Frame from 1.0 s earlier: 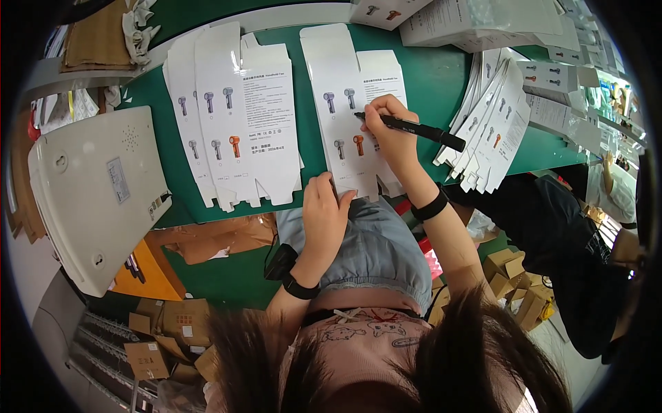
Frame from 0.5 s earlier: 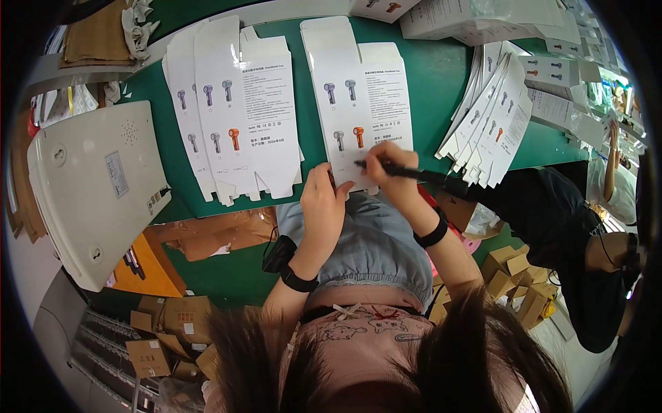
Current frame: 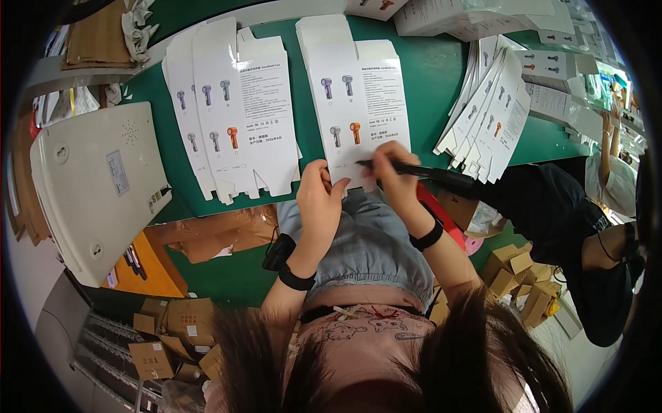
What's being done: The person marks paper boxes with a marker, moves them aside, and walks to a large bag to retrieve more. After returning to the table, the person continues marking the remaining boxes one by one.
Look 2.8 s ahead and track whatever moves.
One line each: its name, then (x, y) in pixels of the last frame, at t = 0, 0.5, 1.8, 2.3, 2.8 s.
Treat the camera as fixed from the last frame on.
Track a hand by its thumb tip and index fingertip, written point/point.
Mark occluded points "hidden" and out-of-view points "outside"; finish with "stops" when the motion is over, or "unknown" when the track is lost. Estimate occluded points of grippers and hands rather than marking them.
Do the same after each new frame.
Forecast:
black marker: (416, 170) (435, 123) (396, 177) (459, 133) (404, 116)
flat white printed paper box: (352, 103) (228, 104) (228, 104) hidden hidden
flat white printed paper box: hidden (353, 102) (353, 102) (219, 111) (213, 111)
left hand: (341, 180)/(325, 165) (261, 186)/(237, 176) (342, 179)/(327, 159) (234, 199)/(214, 186) (348, 183)/(330, 166)
right hand: (374, 153)/(375, 160) (396, 100)/(393, 103) (356, 158)/(360, 160) (424, 107)/(420, 111) (360, 99)/(363, 100)

